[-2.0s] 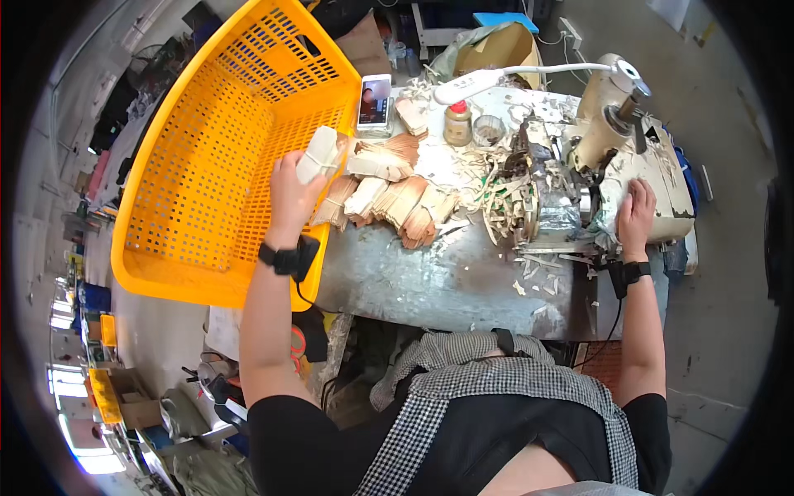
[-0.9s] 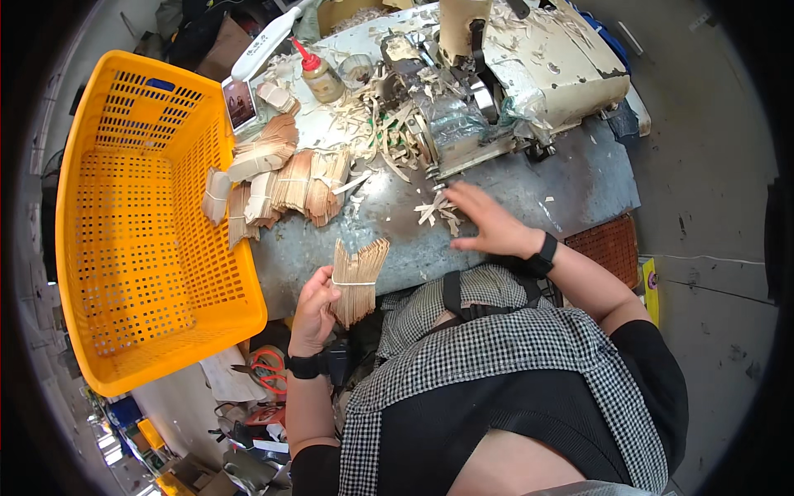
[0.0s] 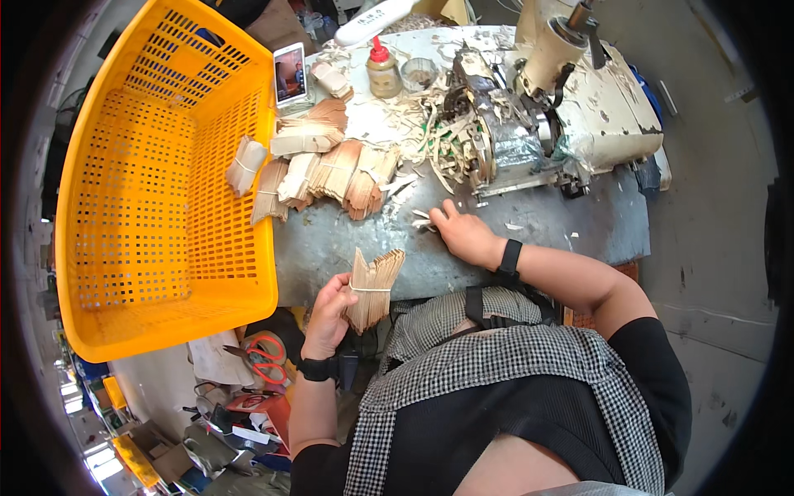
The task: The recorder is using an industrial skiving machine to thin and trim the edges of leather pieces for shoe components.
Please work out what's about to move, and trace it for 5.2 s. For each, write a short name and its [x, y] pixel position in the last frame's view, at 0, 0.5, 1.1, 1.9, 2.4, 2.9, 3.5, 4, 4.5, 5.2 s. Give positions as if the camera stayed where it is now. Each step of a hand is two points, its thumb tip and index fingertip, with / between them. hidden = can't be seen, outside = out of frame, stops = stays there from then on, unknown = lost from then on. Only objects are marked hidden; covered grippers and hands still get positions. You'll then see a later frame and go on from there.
stack of tan leather pieces: [372, 289] [367, 283] [373, 283] [430, 272] [467, 235] [489, 235] [465, 239] [461, 222] [447, 214] [510, 259]
white rubber band: [371, 290] [368, 285] [373, 284] [431, 274] [477, 234] [510, 246] hidden hidden hidden [544, 205]
clump of pale leather shavings: [424, 221] [445, 20] hidden hidden hidden hidden hidden hidden hidden hidden
left hand: [352, 295]/[358, 274] [348, 292]/[354, 272] [355, 290]/[359, 271] [417, 259]/[430, 242] [469, 222]/[468, 215] [497, 229]/[489, 227] [474, 252]/[459, 235] [458, 242]/[453, 209] [451, 234]/[436, 208] [525, 266]/[524, 242]
right hand: [435, 230]/[439, 219] [457, 92]/[454, 51] [463, 245]/[457, 242] [452, 295]/[431, 228] [495, 245]/[500, 238] [525, 254]/[525, 251] [554, 200]/[556, 203] [528, 226]/[530, 214] [520, 231]/[522, 219] [537, 263]/[503, 209]

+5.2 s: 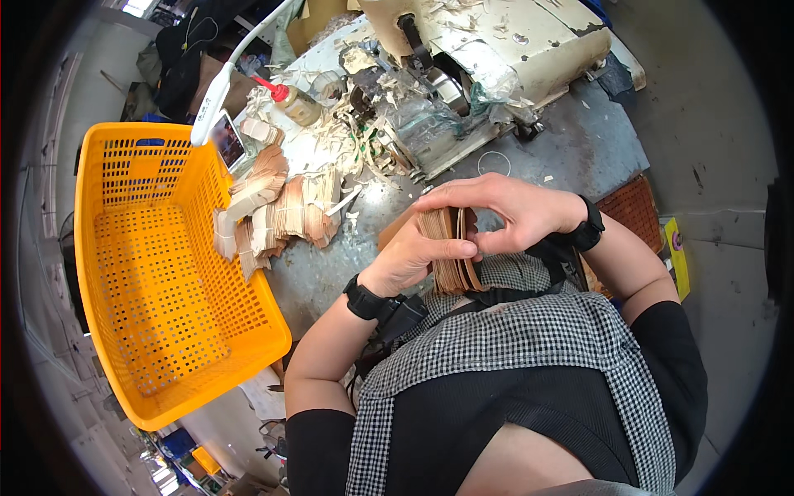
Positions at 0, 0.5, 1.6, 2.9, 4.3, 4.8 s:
stack of tan leather pieces: [452, 246] [421, 176] [470, 130] [455, 153] [454, 139] [457, 134]
left hand: [469, 247]/[471, 217] [431, 169]/[429, 143] [410, 165]/[408, 132] [427, 178]/[450, 120] [419, 154]/[434, 126] [423, 153]/[440, 124]
right hand: [484, 239]/[420, 199] [456, 191]/[442, 204] [489, 164]/[493, 118] [460, 154]/[455, 133] [458, 155]/[462, 136] [458, 153]/[463, 136]

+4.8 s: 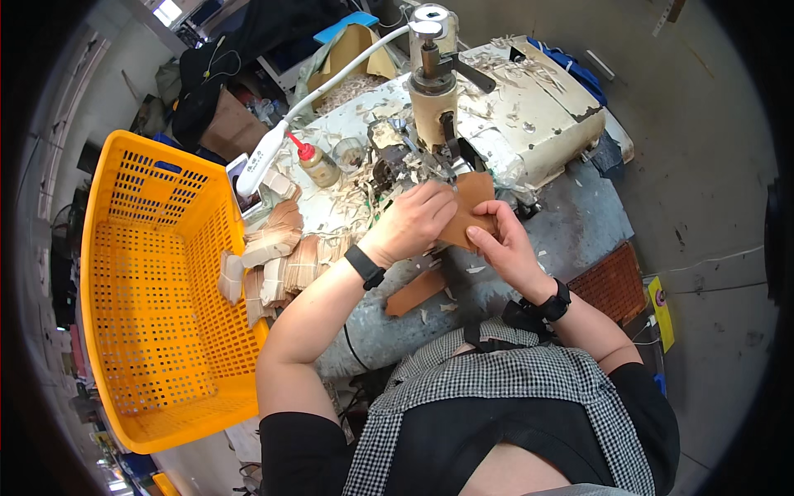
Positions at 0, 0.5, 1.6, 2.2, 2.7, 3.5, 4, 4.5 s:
right hand: [469, 231]/[474, 215] [472, 229]/[477, 213] [479, 228]/[484, 209] stops

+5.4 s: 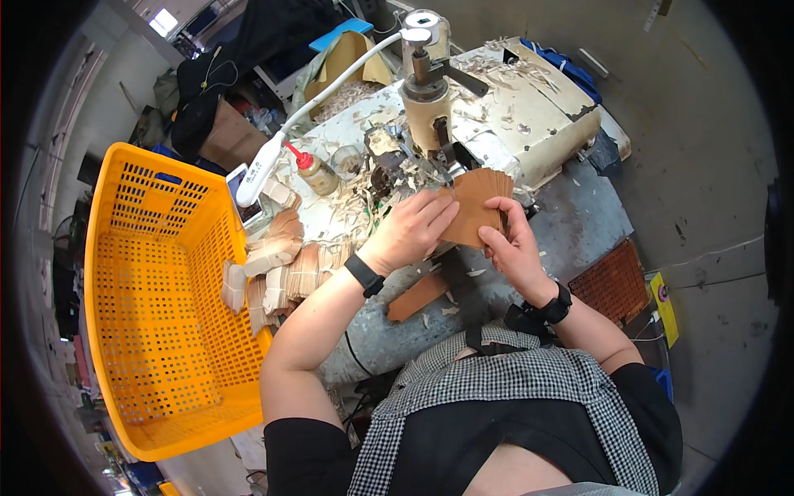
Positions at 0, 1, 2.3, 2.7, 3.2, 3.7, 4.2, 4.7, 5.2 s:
stack of tan leather pieces: [475, 207] [478, 205] [486, 202] [516, 274] [516, 278] [502, 241] [432, 237] [444, 221] [447, 219]
left hand: [435, 229]/[455, 205] [434, 235]/[457, 206] [456, 224]/[466, 208] [501, 279]/[524, 232] [503, 281]/[510, 261] [509, 247]/[500, 224] [426, 221]/[424, 228] [443, 203]/[436, 209] [442, 197]/[434, 207]
right hand: [482, 230]/[487, 207] [484, 229]/[491, 200] [495, 234]/[500, 201] [529, 293]/[521, 245] [526, 285]/[522, 263] [510, 211]/[508, 220] [506, 188]/[511, 180] [486, 185]/[467, 158] [482, 184]/[475, 171]

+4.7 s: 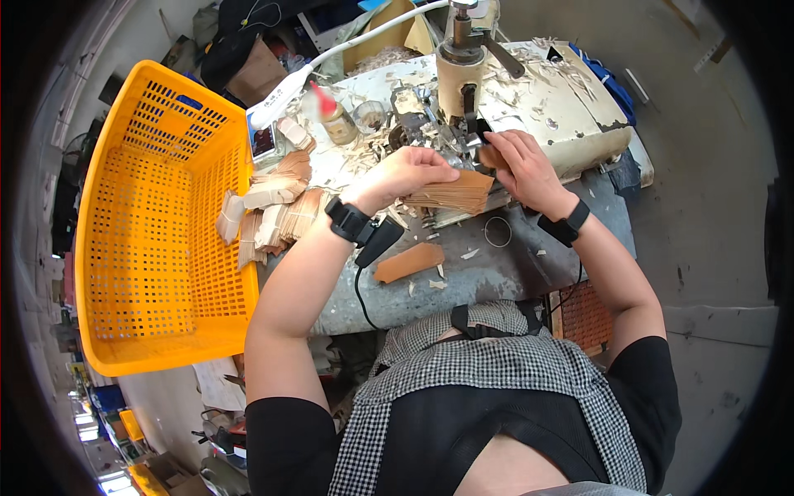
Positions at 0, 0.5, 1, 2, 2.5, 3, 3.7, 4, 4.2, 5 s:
small stack of brown leather pieces: [491, 156] [495, 167] [485, 153] [497, 165] [495, 165] [496, 166] [496, 167] [506, 165] [496, 165] [499, 164]
left hand: [455, 174]/[447, 178] [455, 169]/[445, 177] [448, 167]/[438, 176] [443, 170]/[436, 176] [440, 174]/[431, 180] [448, 179]/[438, 185] [451, 176]/[437, 183] [438, 170]/[422, 179] [447, 167]/[431, 179] [452, 180]/[435, 184]
right hand: [502, 169]/[489, 136] [498, 166]/[494, 151] [495, 155]/[499, 148] [496, 173]/[498, 145] [496, 180]/[497, 145] [496, 178]/[498, 147] stops

